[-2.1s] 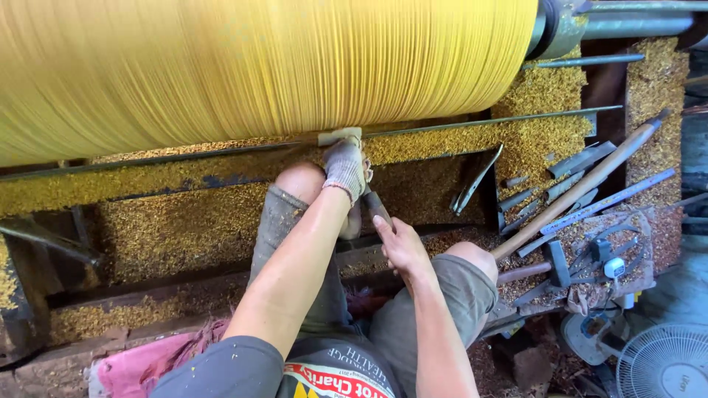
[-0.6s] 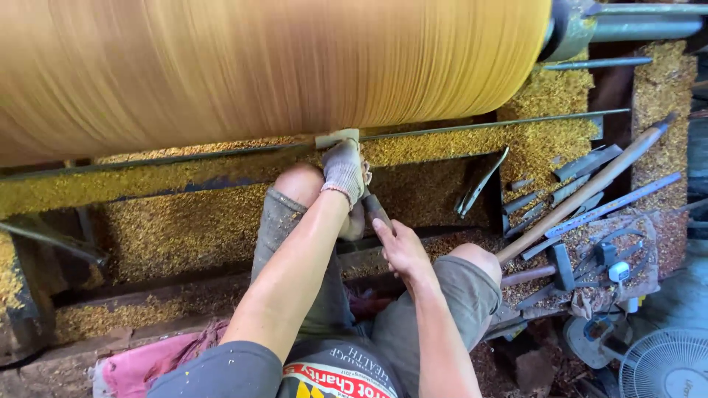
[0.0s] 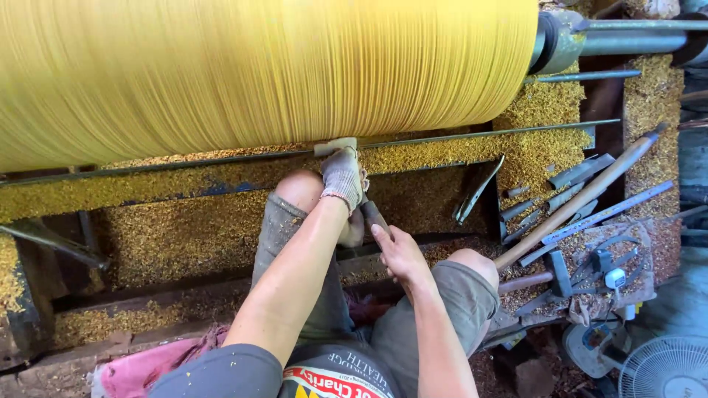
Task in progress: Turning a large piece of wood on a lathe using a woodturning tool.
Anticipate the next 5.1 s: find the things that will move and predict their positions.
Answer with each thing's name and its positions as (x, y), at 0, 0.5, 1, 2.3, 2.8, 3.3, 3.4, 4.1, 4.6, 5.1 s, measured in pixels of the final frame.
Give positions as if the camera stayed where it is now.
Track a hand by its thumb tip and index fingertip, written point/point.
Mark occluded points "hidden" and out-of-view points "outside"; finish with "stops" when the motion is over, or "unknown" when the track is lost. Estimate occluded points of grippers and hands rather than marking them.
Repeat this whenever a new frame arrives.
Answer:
wood-handled turning chisel: (371, 212) (370, 211) (369, 214) (368, 210) (375, 214) (416, 285) (430, 327) (403, 336) (346, 323) (376, 321)
left hand: (352, 149)/(352, 158) (351, 150)/(354, 159) (350, 151)/(353, 158) (348, 150)/(353, 156) (358, 152)/(361, 156) (424, 221)/(431, 219) (445, 254)/(451, 250) (405, 254)/(408, 229) (315, 234)/(308, 229) (385, 237)/(382, 244)
right hand: (374, 226)/(376, 243) (374, 228)/(374, 240) (373, 227)/(374, 243) (371, 226)/(374, 244) (376, 229)/(376, 245) (407, 315)/(403, 320) (416, 355)/(415, 359) (407, 351)/(403, 354) (376, 330)/(367, 328) (384, 342)/(380, 332)

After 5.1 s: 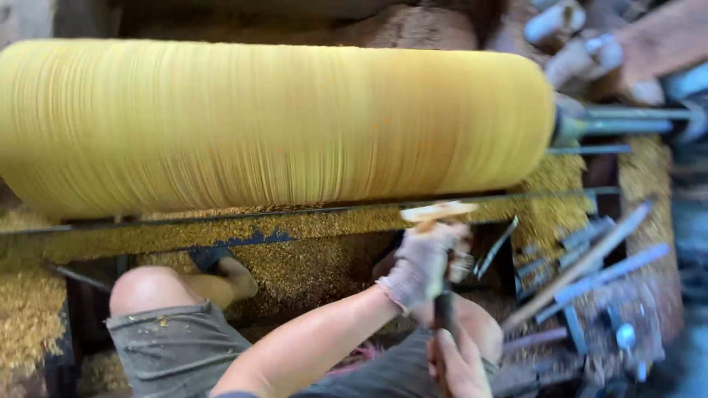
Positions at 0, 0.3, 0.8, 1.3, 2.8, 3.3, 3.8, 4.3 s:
wood-handled turning chisel: (445, 307) (394, 266) (387, 250) (387, 252) (384, 251) (384, 250) (381, 248) (382, 239)
left hand: (461, 226)/(458, 233) (388, 204)/(390, 214) (377, 195)/(378, 201) (376, 195)/(379, 201) (373, 193)/(379, 200) (372, 190)/(376, 200) (370, 191)/(375, 198) (367, 180)/(372, 194)
right hand: (445, 333)/(437, 327) (395, 281)/(389, 288) (389, 262)/(387, 277) (388, 261)/(387, 275) (387, 261)/(383, 274) (386, 260)/(383, 275) (383, 258)/(381, 270) (384, 251)/(377, 262)

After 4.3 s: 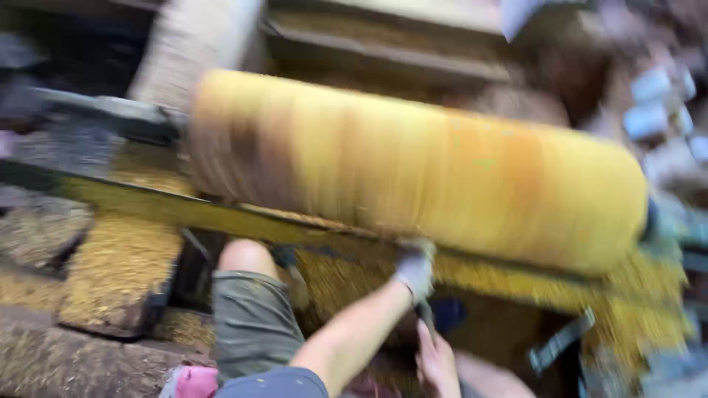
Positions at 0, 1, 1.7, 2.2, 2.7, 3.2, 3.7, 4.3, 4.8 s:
left hand: (424, 245)/(425, 260) (425, 255)/(424, 267) (418, 255)/(418, 265) (419, 256)/(421, 263) (417, 253)/(417, 262) (414, 252)/(414, 261) (411, 254)/(413, 262) stops
right hand: (422, 324)/(412, 333) (419, 333)/(412, 348) (415, 329)/(407, 344) (415, 328)/(410, 345) (415, 327)/(410, 343) stops

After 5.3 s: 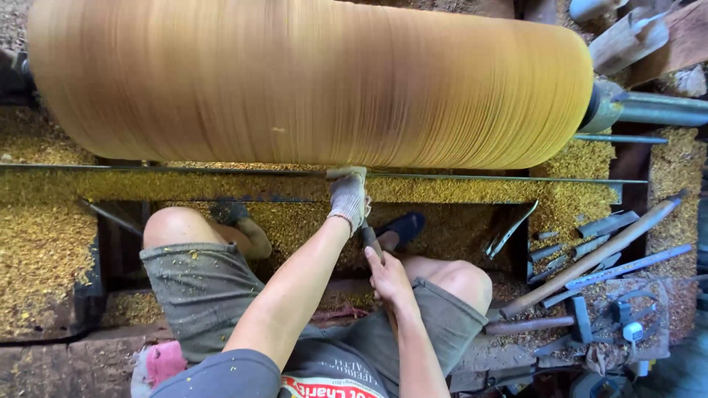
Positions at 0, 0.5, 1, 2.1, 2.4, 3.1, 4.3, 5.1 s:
left hand: (356, 175)/(361, 184) (352, 176)/(357, 187) (354, 177)/(358, 186) (347, 182)/(350, 190) (344, 182)/(351, 188) (351, 176)/(356, 185) (347, 179)/(352, 184) (340, 179)/(345, 185)

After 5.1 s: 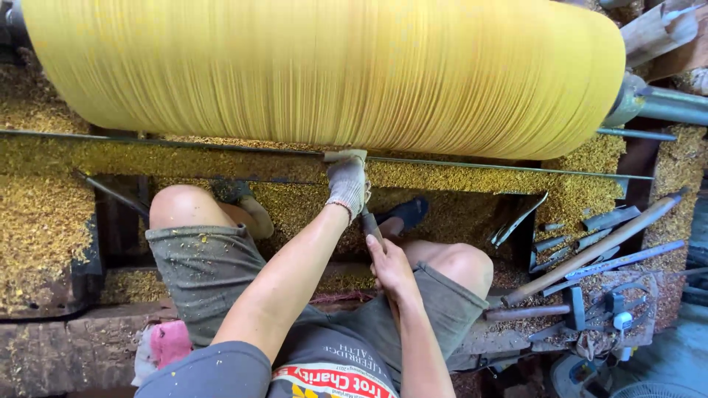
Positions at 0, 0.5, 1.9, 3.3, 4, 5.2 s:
wood-handled turning chisel: (370, 224) (368, 224) (363, 226) (357, 221) (356, 218) (348, 219)
left hand: (356, 163)/(360, 169) (357, 159)/(360, 169) (349, 159)/(352, 169) (340, 155)/(343, 166) (340, 158)/(344, 166) (329, 157)/(334, 168)
right hand: (371, 234)/(367, 248) (368, 235)/(366, 249) (363, 234)/(363, 249) (359, 230)/(356, 245) (355, 231)/(354, 246) (350, 230)/(349, 243)

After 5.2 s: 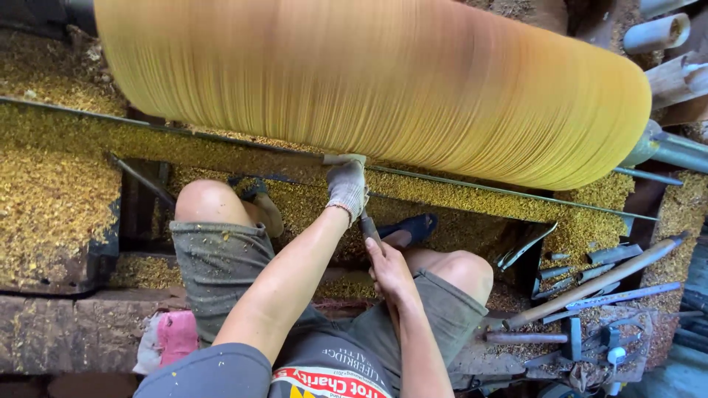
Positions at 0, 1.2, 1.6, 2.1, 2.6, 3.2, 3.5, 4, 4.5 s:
wood-handled turning chisel: (367, 227) (348, 272) (352, 263) (354, 257) (356, 253) (366, 248) (383, 256) (399, 259) (390, 255)
left hand: (354, 163)/(358, 175) (365, 206)/(359, 216) (360, 196)/(363, 201) (366, 191)/(368, 195) (367, 189)/(372, 190) (376, 183)/(380, 188) (394, 190)/(397, 197) (418, 198)/(417, 205) (405, 190)/(406, 199)
right hand: (370, 238)/(366, 250) (340, 288)/(335, 300) (346, 279)/(343, 294) (349, 271)/(345, 284) (352, 265)/(347, 279) (362, 261)/(355, 273) (379, 269)/(372, 282) (395, 270)/(387, 288) (386, 268)/(378, 284)

